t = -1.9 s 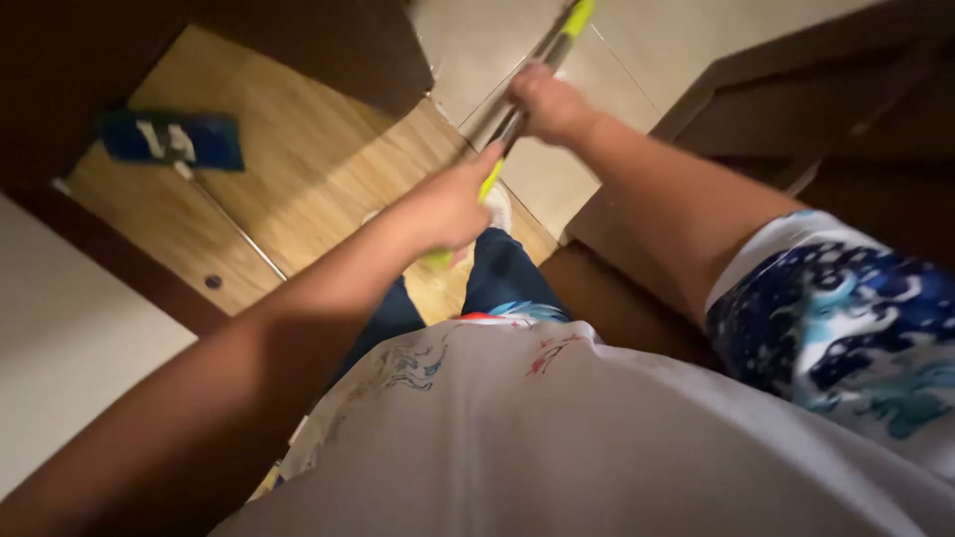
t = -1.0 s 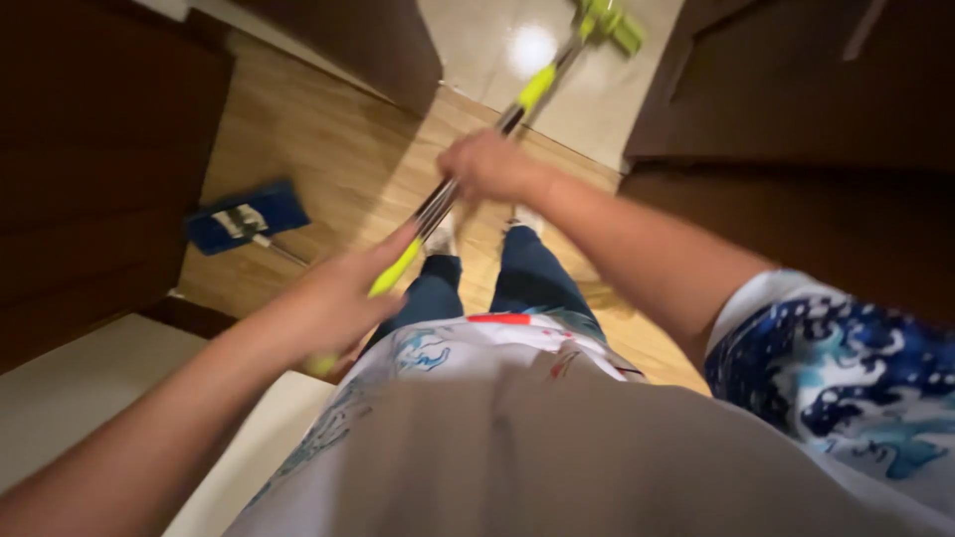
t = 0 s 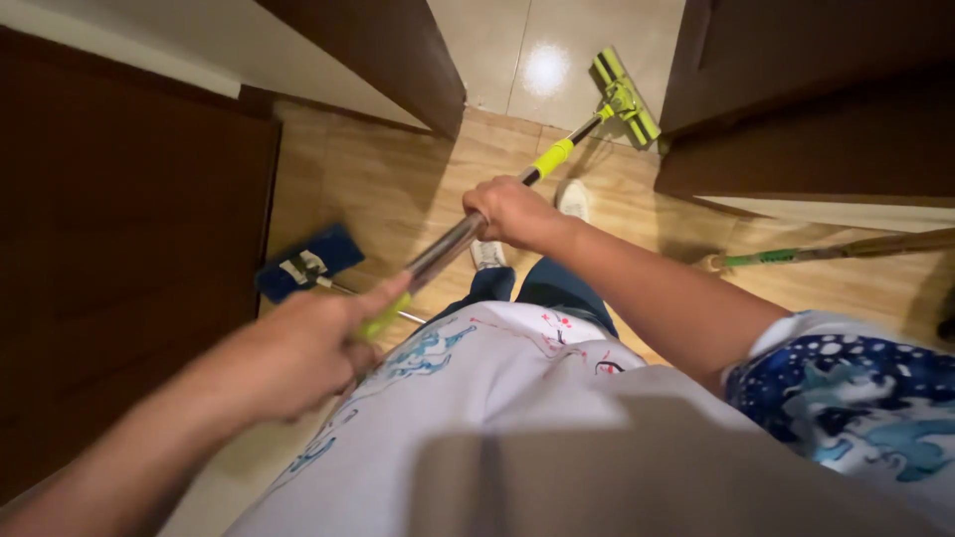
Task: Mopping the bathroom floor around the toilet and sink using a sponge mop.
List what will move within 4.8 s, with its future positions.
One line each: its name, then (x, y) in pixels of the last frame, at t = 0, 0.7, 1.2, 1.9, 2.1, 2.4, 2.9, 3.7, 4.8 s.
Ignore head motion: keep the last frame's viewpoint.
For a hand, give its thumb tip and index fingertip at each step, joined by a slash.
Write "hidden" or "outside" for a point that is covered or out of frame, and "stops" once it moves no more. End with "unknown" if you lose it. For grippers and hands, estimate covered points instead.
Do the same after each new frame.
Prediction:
lime green sponge mop: (525, 179) (485, 148) (536, 30) (522, 137) (552, 68) outside outside outside outside
left hand: (373, 360)/(405, 272) (309, 328)/(326, 253) (507, 171)/(505, 117) (471, 320)/(471, 271) (521, 262)/(498, 184) outside outside (507, 211)/(449, 137) (535, 142)/(512, 84)
right hand: (476, 231)/(478, 218) (444, 208)/(436, 192) (527, 67)/(516, 37) (495, 215)/(485, 207) (518, 152)/(511, 143) outside outside (472, 115)/(472, 99) (529, 78)/(522, 68)

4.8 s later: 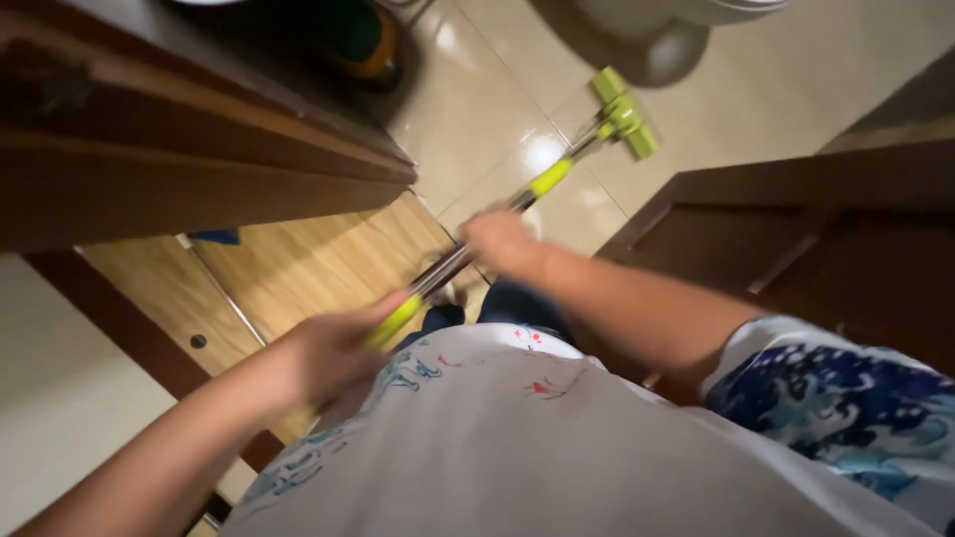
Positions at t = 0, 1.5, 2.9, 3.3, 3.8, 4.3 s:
lime green sponge mop: (518, 203) (403, 239) (513, 161) (645, 108) (406, 236) (575, 100)
left hand: (382, 359)/(404, 295) (226, 480)/(253, 380) (350, 299)/(416, 213) (559, 206)/(580, 173) (121, 457)/(206, 362) (454, 166)/(471, 161)
right hand: (474, 255)/(473, 243) (354, 324)/(351, 309) (473, 222)/(475, 208) (625, 156)/(621, 144) (351, 302)/(354, 287) (522, 163)/(536, 137)

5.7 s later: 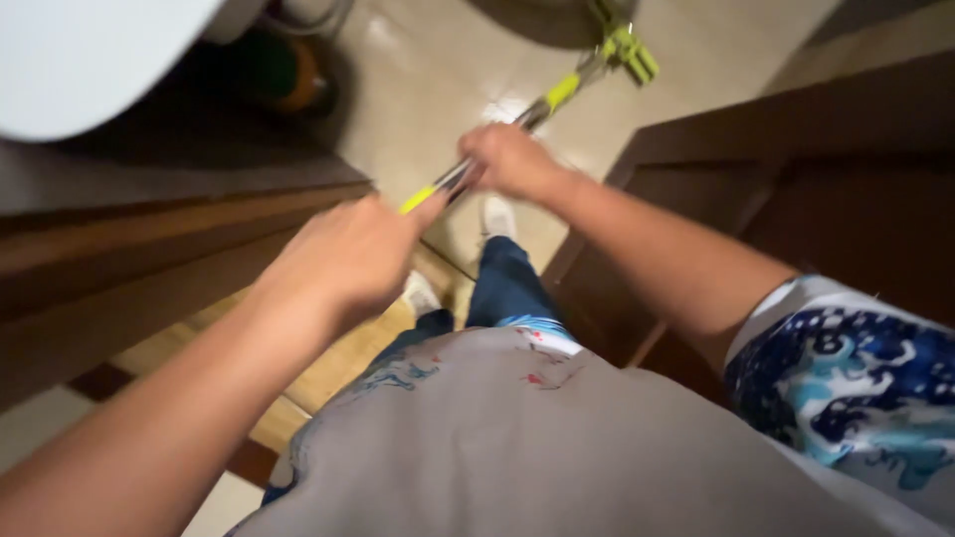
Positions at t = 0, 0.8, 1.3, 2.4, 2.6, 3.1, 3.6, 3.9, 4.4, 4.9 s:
lime green sponge mop: (524, 122) (419, 217) (529, 124) (497, 175) (550, 116) outside (480, 134) (515, 124) outside (498, 129)
left hand: (391, 235)/(438, 197) (221, 412)/(295, 320) (417, 258)/(447, 225) (308, 429)/(366, 317) (420, 296)/(462, 217) (655, 31)/(665, 12) (254, 329)/(340, 228) (359, 313)/(404, 225) (624, 39)/(644, 18) (331, 303)/(395, 218)
right hand: (468, 181)/(475, 161) (372, 283)/(375, 261) (477, 208)/(480, 186) (430, 272)/(425, 261) (490, 205)/(481, 201) (653, 10)/outside (403, 210)/(401, 199) (431, 216)/(434, 208) (622, 32)/outside (430, 205)/(432, 193)

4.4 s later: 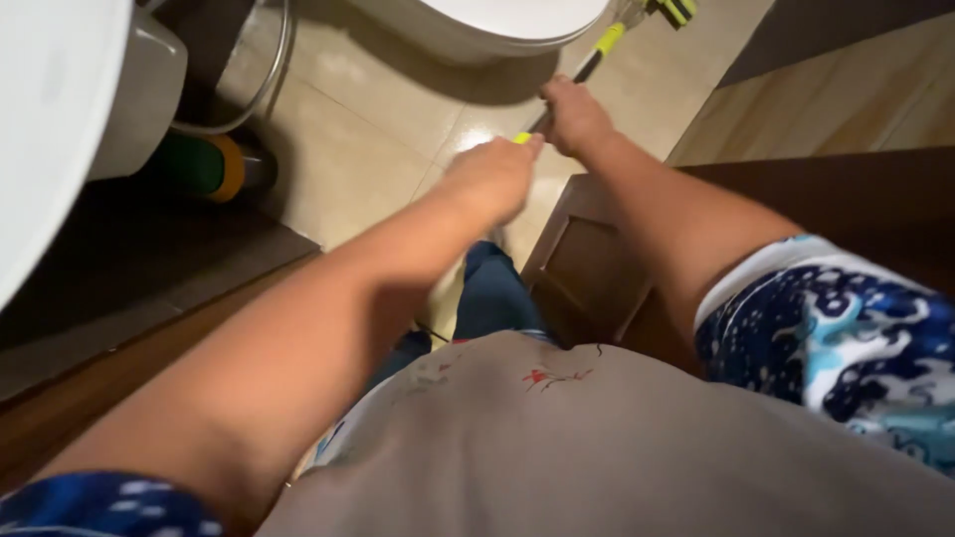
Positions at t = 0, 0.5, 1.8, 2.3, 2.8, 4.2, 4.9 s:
lime green sponge mop: (579, 76) (389, 276) (490, 174) (420, 251) (628, 50) (597, 61) (362, 306)
left hand: (515, 172)/(537, 146) (191, 513)/(267, 402) (348, 319)/(410, 253) (209, 496)/(293, 374) (527, 153)/(575, 97) (511, 155)/(546, 116) outside/(244, 451)
right hand: (542, 126)/(539, 95) (343, 332)/(345, 316) (439, 228)/(443, 211) (365, 326)/(364, 308) (581, 106)/(583, 79) (558, 124)/(552, 98) (327, 379)/(332, 361)

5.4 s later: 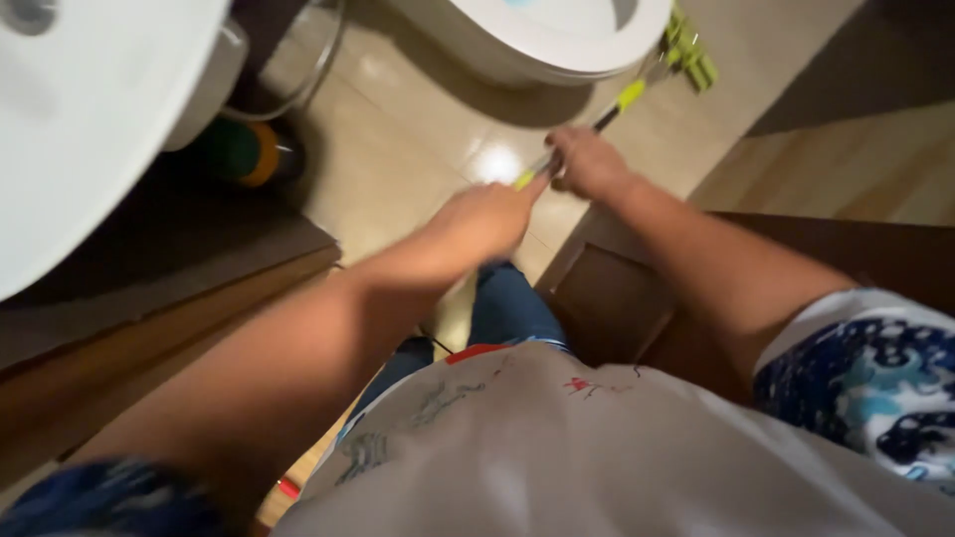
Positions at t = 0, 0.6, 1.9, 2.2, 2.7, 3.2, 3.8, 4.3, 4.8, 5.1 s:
lime green sponge mop: (597, 124) (418, 253) (285, 313) (281, 364) (271, 234) (278, 408) (257, 301) (276, 388) (293, 329) (296, 255)
left hand: (512, 213)/(546, 170) (238, 412)/(326, 331) (285, 520)/(255, 423) outside/(247, 498) (274, 395)/(252, 328) outside (254, 501)/(229, 402) outside/(243, 521) outside/(264, 457) (308, 422)/(292, 357)
right hand: (553, 178)/(548, 145) (360, 328)/(359, 304) (322, 388)/(307, 394) (306, 474)/(293, 479) (319, 300)/(305, 304) outside (311, 369)/(303, 363) (317, 465)/(302, 458) (340, 409)/(330, 409) (348, 316)/(334, 308)

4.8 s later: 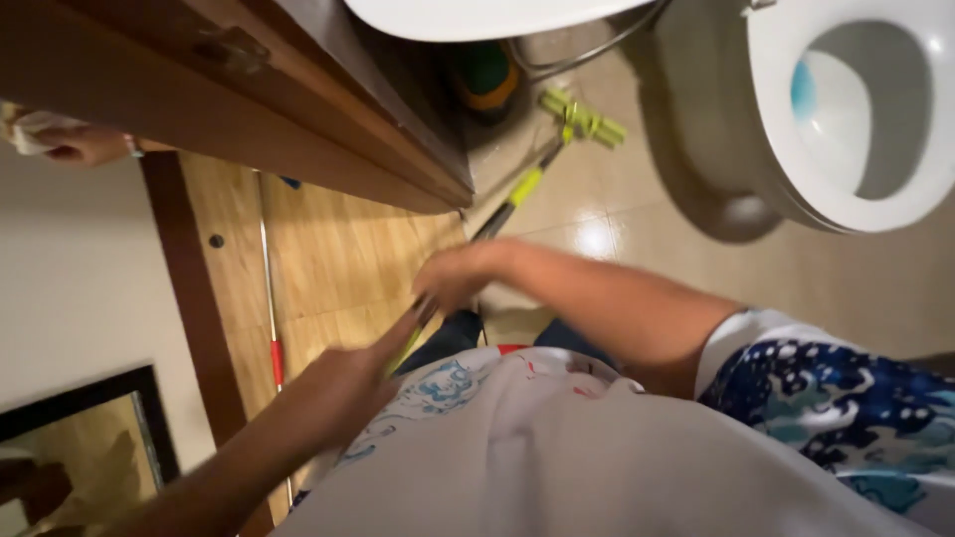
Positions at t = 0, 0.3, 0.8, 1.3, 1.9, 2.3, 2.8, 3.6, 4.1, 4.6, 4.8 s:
lime green sponge mop: (489, 230) (521, 181) (411, 271) (520, 222) (381, 275) (588, 256) (566, 256) (802, 256) (677, 263) (679, 255) (785, 253)
left hand: (397, 387)/(419, 304) (451, 306)/(471, 250) (190, 434)/(287, 345) (379, 342)/(446, 277) (84, 381)/(227, 311) (411, 291)/(493, 269) (366, 297)/(443, 260) (692, 250)/(738, 249) (542, 266)/(611, 257) (522, 273)/(599, 247) (658, 250)/(721, 246)
right hand: (451, 317)/(439, 312) (495, 255)/(488, 241) (332, 353)/(336, 331) (474, 286)/(470, 266) (289, 331)/(301, 314) (499, 274)/(508, 261) (482, 278)/(485, 265) (715, 257)/(731, 240) (583, 259)/(594, 249) (561, 267)/(569, 256) (666, 265)/(668, 251)

